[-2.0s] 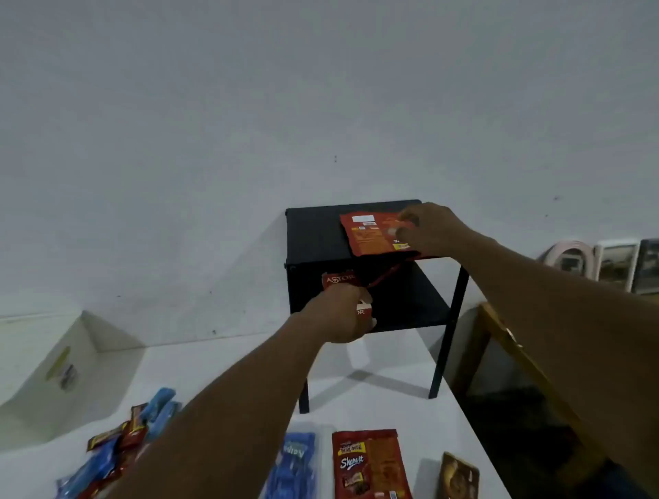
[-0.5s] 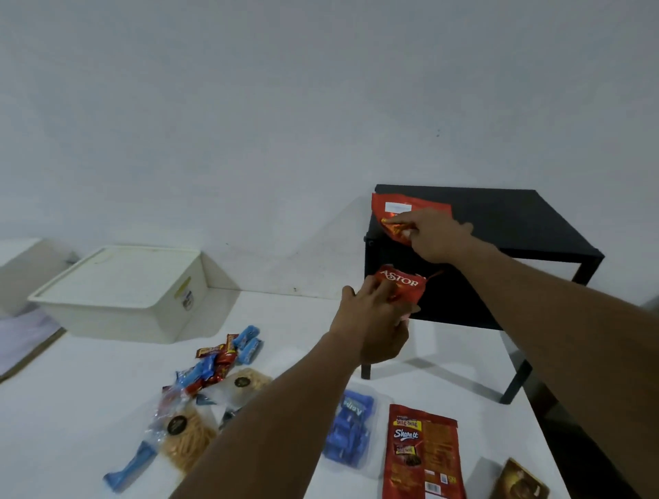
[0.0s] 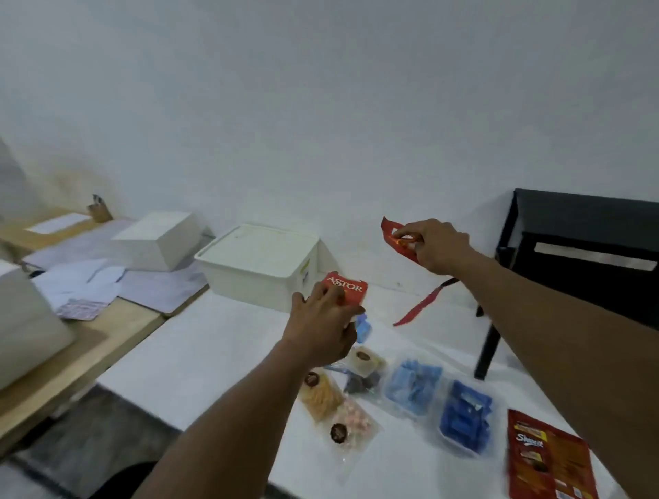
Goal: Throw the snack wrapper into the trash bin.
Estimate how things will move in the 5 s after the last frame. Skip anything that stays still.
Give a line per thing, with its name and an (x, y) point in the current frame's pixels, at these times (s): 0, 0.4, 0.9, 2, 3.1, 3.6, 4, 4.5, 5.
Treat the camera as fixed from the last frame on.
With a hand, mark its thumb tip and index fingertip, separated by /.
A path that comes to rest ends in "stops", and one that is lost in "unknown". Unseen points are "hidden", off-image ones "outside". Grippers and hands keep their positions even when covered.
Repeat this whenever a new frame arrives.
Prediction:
red Astor wrapper: (345, 292) (78, 405) outside hidden hidden hidden hidden hidden hidden
orange-red torn snack wrapper: (399, 240) (157, 330) (84, 467) hidden hidden hidden hidden hidden hidden
red Share It wrapper: (549, 461) (549, 461) (549, 461) (549, 461) (549, 461) (549, 461) (554, 472) (541, 477) (532, 481)
left hand: (353, 327)/(361, 307) (100, 416)/(108, 401) outside outside (391, 343)/(391, 335) (530, 428)/(538, 417) outside/(593, 463) outside/(589, 464) outside/(566, 471)
right hand: (415, 243)/(392, 236) (170, 329)/(149, 332) (94, 461)/(77, 472) (118, 498)/(123, 494) (421, 337)/(423, 334) (612, 488)/(621, 480) outside outside outside

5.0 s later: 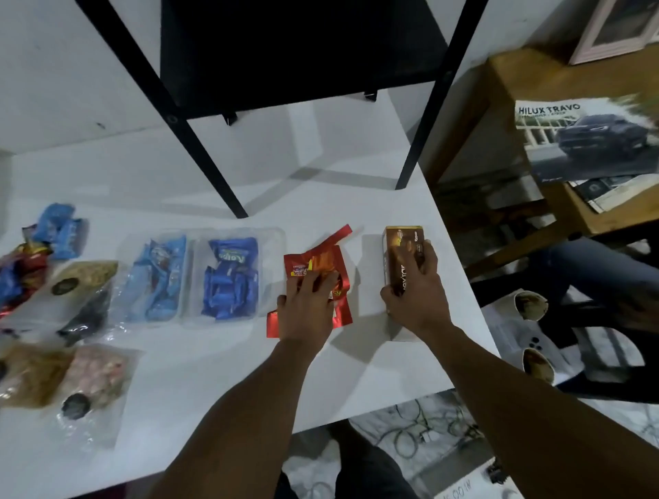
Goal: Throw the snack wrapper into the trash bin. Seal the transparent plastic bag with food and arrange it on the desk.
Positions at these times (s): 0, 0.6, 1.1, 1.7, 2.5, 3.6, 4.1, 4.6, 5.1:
red Share It wrapper: (314, 288) (220, 248) outside outside outside outside hidden hidden hidden
brown snack box: (405, 268) (261, 265) outside outside outside hidden hidden hidden hidden
left hand: (333, 302)/(329, 273) (214, 278)/(202, 235) outside outside outside outside outside outside outside
right hand: (382, 287)/(401, 244) (286, 256)/(295, 196) outside outside outside outside outside outside outside

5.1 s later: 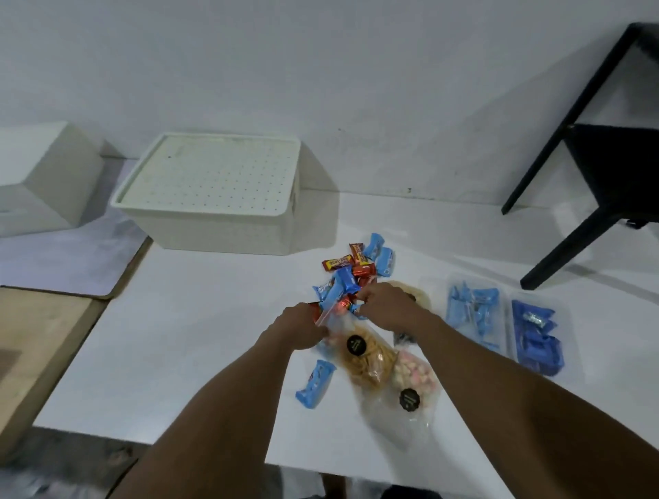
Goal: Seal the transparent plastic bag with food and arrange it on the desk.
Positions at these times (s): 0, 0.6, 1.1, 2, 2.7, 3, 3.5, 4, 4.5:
clear bag of orange snack sticks: (362, 353) (358, 334) (374, 192) (403, 117) (392, 109) (385, 106) (384, 118) (385, 125) (401, 133)
left hand: (330, 330)/(317, 315) (341, 306)/(336, 303) (348, 159)/(343, 161) (396, 32)/(394, 43) (374, 20)/(367, 40) (384, 21)/(373, 38) (394, 38)/(382, 65) (395, 33)/(385, 81) (411, 61)/(404, 84)
right hand: (359, 308)/(356, 299) (363, 293)/(361, 293) (387, 147)/(394, 157) (433, 32)/(433, 53) (412, 24)/(419, 46) (402, 26)/(412, 43) (413, 46)/(423, 64) (424, 56)/(427, 71) (422, 29)/(420, 50)

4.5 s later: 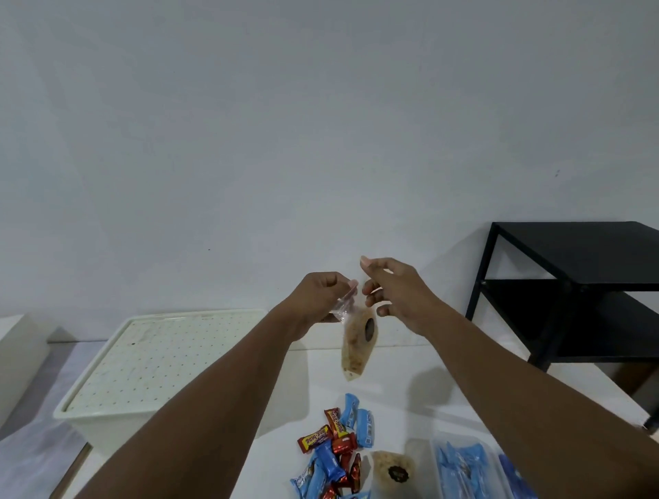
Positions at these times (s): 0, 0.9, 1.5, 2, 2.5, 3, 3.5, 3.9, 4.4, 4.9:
clear bag of orange snack sticks: (359, 332) (384, 333) (397, 326) (402, 318) (402, 339) stops
clear bag of pale macaroni snacks: (394, 474) (394, 474) (394, 474) (394, 474) (394, 474) (396, 481) (383, 458) (385, 385) (353, 337) (366, 335)
left hand: (357, 280)/(355, 295) (374, 315)/(367, 318) (380, 308)/(375, 304) (383, 321)/(383, 313) (385, 381)/(381, 367) (380, 488)/(361, 468) (370, 428)/(374, 421) (376, 354)/(377, 339) (359, 299)/(366, 284) (352, 295)/(345, 295)
right hand: (361, 262)/(361, 269) (395, 290)/(396, 287) (416, 320)/(413, 311) (416, 320)/(413, 314) (413, 377)/(407, 372) (425, 489)/(434, 496) (417, 456)/(414, 449) (386, 369)/(375, 352) (362, 319)/(362, 311) (375, 288)/(381, 294)

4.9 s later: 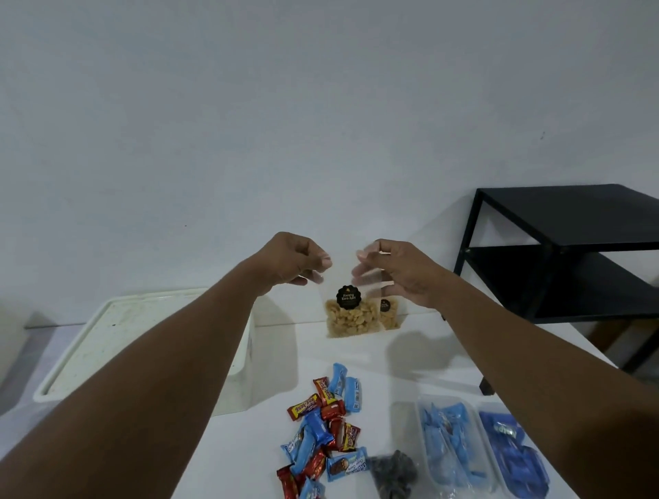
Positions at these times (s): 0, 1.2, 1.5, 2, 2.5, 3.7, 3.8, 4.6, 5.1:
clear bag of pale macaroni snacks: (350, 305) (356, 300) (342, 303) (355, 310) (361, 308) (357, 319) (355, 320) (350, 314) (361, 317)
left hand: (333, 264)/(326, 265) (339, 254)/(337, 259) (335, 255)/(330, 260) (346, 262)/(341, 273) (343, 269)/(337, 280) (347, 284)/(348, 293) (347, 280)/(347, 292) (346, 287)/(346, 296) (353, 298)/(345, 285)
right hand: (356, 256)/(363, 262) (353, 250)/(355, 255) (362, 251)/(361, 260) (364, 257)/(366, 266) (361, 259)/(361, 265) (357, 274)/(356, 275) (357, 268)/(358, 269) (356, 271)/(357, 284) (369, 271)/(367, 287)

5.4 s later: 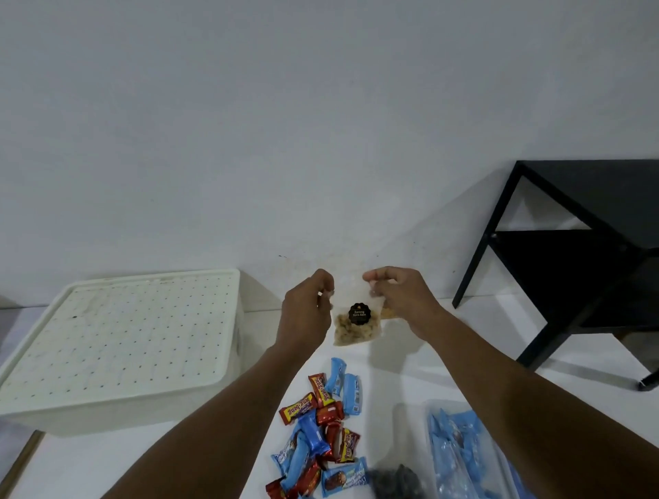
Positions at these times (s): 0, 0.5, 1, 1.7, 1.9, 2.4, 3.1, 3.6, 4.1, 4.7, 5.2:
clear bag of pale macaroni snacks: (357, 315) (355, 295) (352, 296) (354, 307) (354, 307) (354, 307) (354, 307) hidden hidden hidden hidden
clear bag of dark snacks: (395, 483) (395, 483) (395, 483) (395, 483) (407, 498) (405, 477) (377, 389) (360, 363) (356, 369) (355, 373) (358, 381)
left hand: (319, 294)/(332, 294) (332, 286)/(338, 281) (337, 309)/(336, 293) (374, 483)/(371, 458) (404, 495)/(401, 468) (407, 468)/(398, 425) (362, 339)/(363, 346) (352, 308)/(348, 316) (356, 309)/(353, 315) (362, 303)/(357, 310) (399, 339)/(391, 336)
right hand: (374, 284)/(365, 280) (363, 278)/(357, 274) (367, 293)/(363, 287) (413, 455)/(410, 442) (451, 477)/(465, 452) (443, 455)/(437, 443) (417, 351)/(419, 357) (396, 311)/(392, 321) (376, 314)/(378, 323) (390, 297)/(387, 302) (386, 315)/(385, 320)

